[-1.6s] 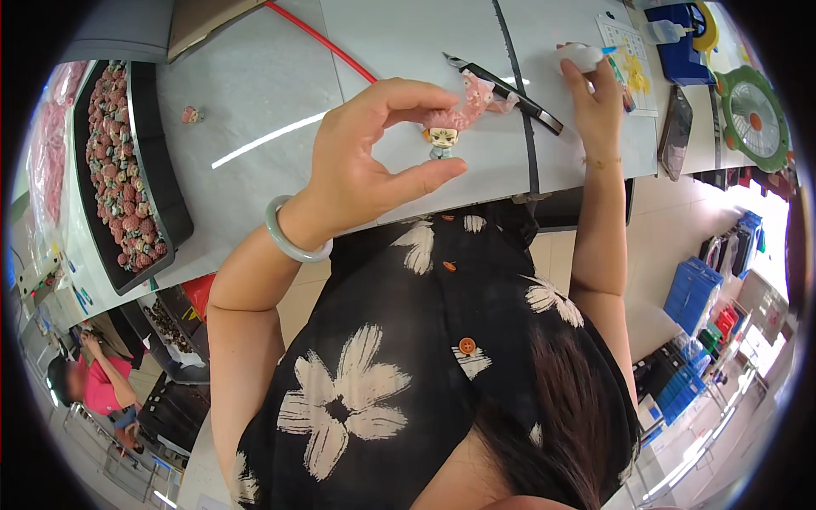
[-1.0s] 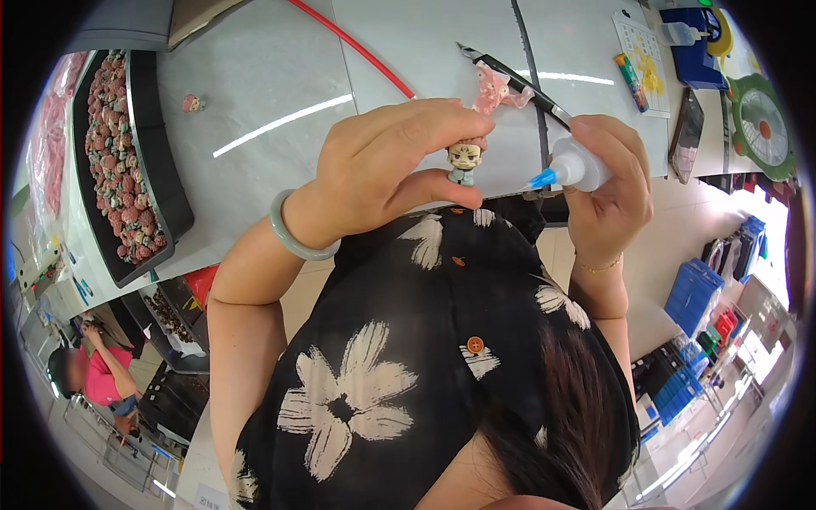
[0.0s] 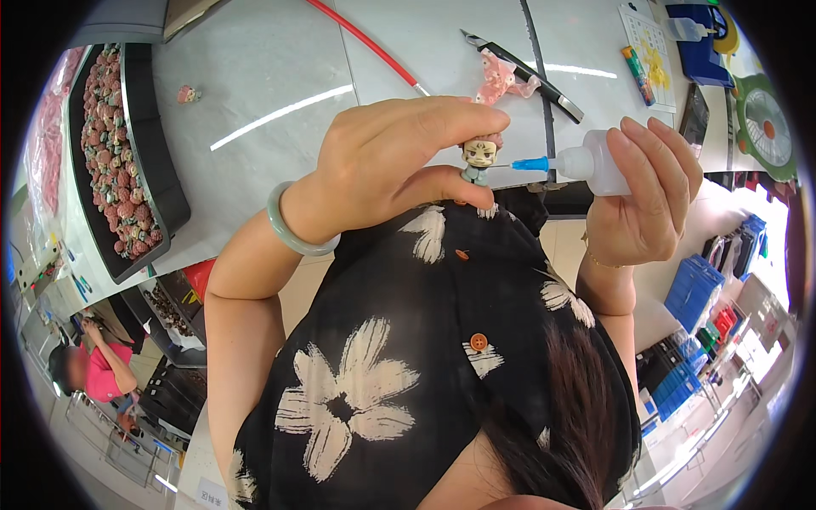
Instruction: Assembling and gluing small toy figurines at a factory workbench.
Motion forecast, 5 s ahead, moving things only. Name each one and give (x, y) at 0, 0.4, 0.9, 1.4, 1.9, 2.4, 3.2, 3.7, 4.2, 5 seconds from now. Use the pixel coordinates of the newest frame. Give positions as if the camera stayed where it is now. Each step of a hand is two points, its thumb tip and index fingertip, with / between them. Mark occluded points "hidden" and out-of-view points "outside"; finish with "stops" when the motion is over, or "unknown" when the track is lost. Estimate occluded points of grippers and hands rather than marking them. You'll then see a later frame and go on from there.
pink-haired toy figurine: (479, 157) (480, 159) (478, 155) (486, 152) (498, 77) (507, 33) (485, 60) (447, 30) outside hidden
glue bottle with blue tip: (599, 162) (598, 165) (593, 158) (603, 157) (653, 100) (637, 12) (626, 18) (617, 7) outside hidden
left hand: (478, 207)/(498, 118) (476, 214)/(495, 113) (477, 214)/(494, 110) (486, 204)/(505, 111) (525, 129)/(524, 48) (570, 116)/outside (544, 135)/(517, 26) (511, 128)/outside (491, 121)/outside unknown
right hand: (615, 175)/(606, 131) (614, 178)/(604, 133) (611, 175)/(602, 130) (618, 164)/(608, 125) (638, 103)/(647, 77) (603, 13)/outside (596, 16)/(606, 4) (586, 10)/outside outside unknown

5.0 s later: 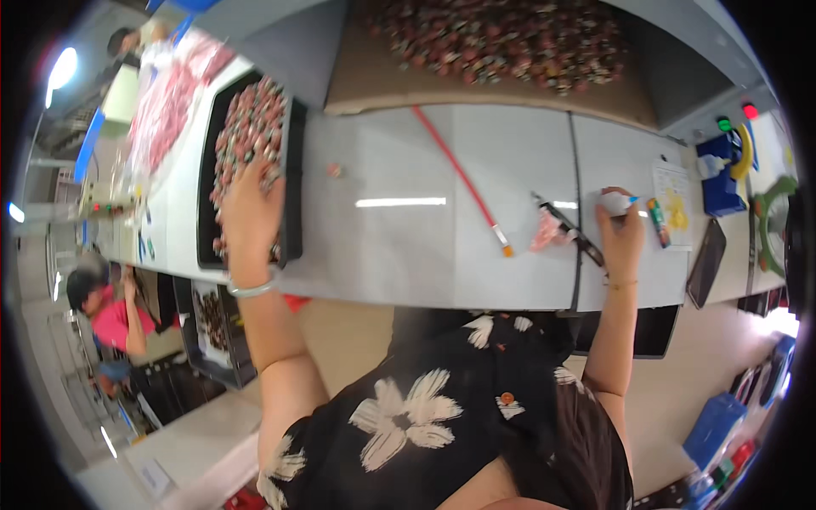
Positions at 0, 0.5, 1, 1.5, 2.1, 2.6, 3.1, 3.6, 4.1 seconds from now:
pink-haired toy figurine: hidden hidden (576, 16) (554, 243) (536, 255) (533, 244) (534, 254) (529, 260) (529, 265)
glue bottle with blue tip: (616, 203) (653, 204) (656, 209) (614, 210) (604, 210) stops
black utility knife: (570, 229) (570, 229) (570, 229) (570, 229) (570, 229) (570, 229) (573, 231) (614, 272) (622, 321)
left hand: (284, 178)/(273, 157) (543, 33)/(545, 24) (574, 22)/(574, 12) (547, 255)/(552, 227) (529, 271)/(541, 241) (531, 264)/(542, 233) (531, 270)/(538, 233) (527, 283)/(535, 241) (525, 286)/(532, 248)
right hand: (604, 211)/(610, 197) (649, 208)/(655, 197) (653, 214)/(661, 203) (602, 216)/(608, 206) (589, 214)/(595, 203) (606, 229)/(621, 214) (571, 245)/(570, 229) (593, 266)/(597, 240) (583, 299)/(573, 274)

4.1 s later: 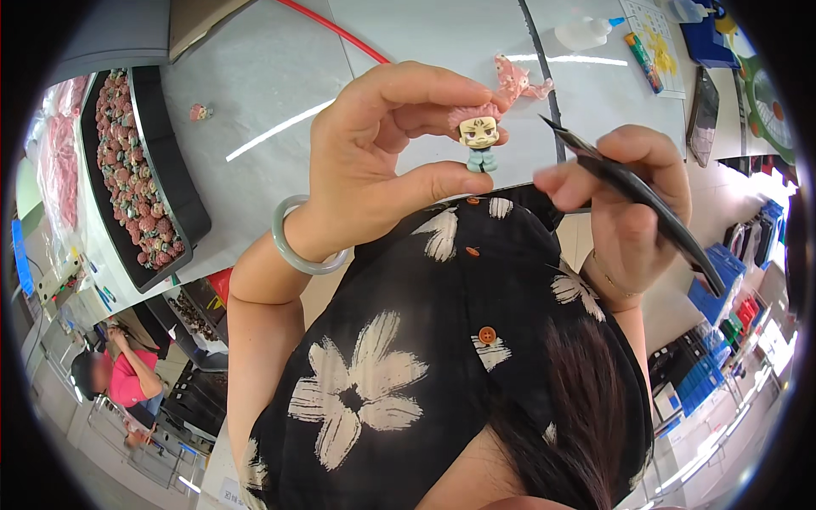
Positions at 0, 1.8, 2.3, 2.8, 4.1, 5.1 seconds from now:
black utility knife: (637, 195) (636, 200) (636, 197) (633, 197) (585, 152) (557, 67)
left hand: (482, 190)/(473, 89) (489, 180)/(495, 106) (491, 180)/(499, 108) (493, 180)/(502, 110) (484, 205)/(485, 105) (486, 181)/(490, 91)
right hand: (661, 229)/(597, 143) (548, 183)/(553, 158) (547, 183)/(550, 160) (542, 181)/(548, 159) (587, 173)/(569, 122) (560, 70)/(547, 41)

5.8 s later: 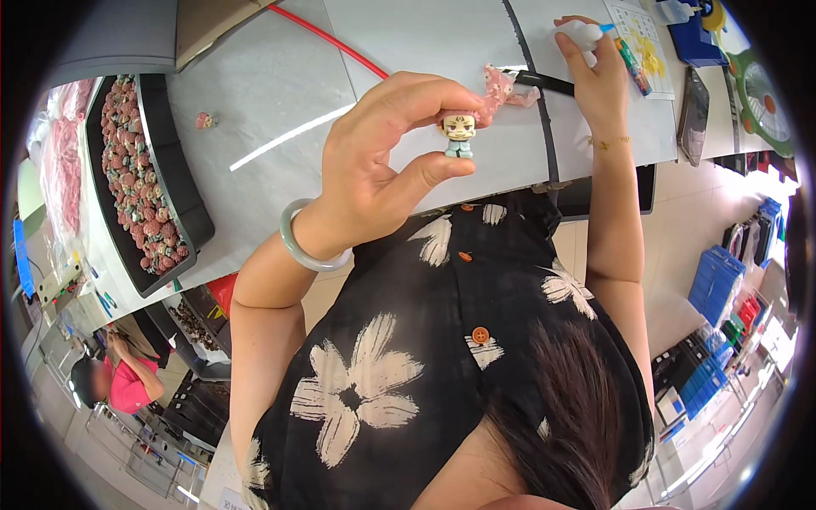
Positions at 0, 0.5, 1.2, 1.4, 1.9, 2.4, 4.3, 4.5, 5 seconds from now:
pink-haired toy figurine: (459, 131) (459, 131) (462, 145) (466, 148) (466, 149) hidden (533, 100) (529, 76) (508, 59)
glue bottle with blue tip: (580, 36) (571, 128) (585, 139) (589, 142) (593, 144) (595, 146) (572, 44) stops
colorful lighter: (634, 68) (634, 68) (634, 68) (634, 68) (634, 68) (634, 68) (655, 67) (670, 61) (654, 38)
left hand: (476, 160)/(475, 101) (460, 160)/(461, 92) (456, 166)/(471, 103) (459, 169)/(474, 107) (464, 176)/(475, 107) unknown
right hand: (557, 40)/(565, 22) (552, 124)/(560, 90) unknown

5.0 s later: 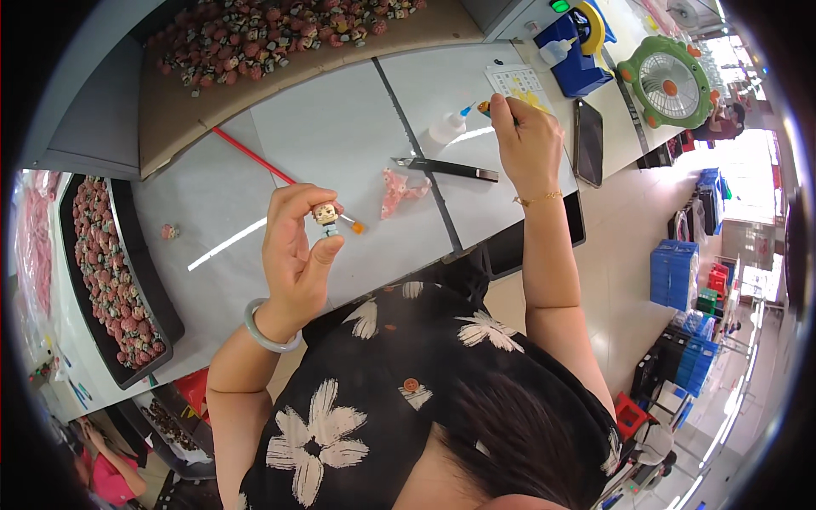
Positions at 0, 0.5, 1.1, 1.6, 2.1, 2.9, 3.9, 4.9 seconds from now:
pink-haired toy figurine: (326, 217) (324, 222) (313, 226) (321, 243) (327, 250) (323, 282) (347, 259) (340, 258)
colorful lighter: (488, 108) (487, 108) (511, 112) (495, 127) stops
left hand: (343, 239)/(329, 193) (340, 242)/(329, 199) (328, 245)/(321, 202) (332, 261)/(318, 222) (343, 276)/(328, 218) (347, 286)/(308, 272) (356, 265)/(329, 254) (354, 261)/(326, 252)
right hand: (495, 97)/(501, 119) (489, 97)/(487, 110) (497, 112)/(503, 106) (354, 236)/(350, 215) (348, 243)/(328, 239) (382, 229)/(368, 215) (344, 256)/(355, 260) (370, 227)/(370, 237)

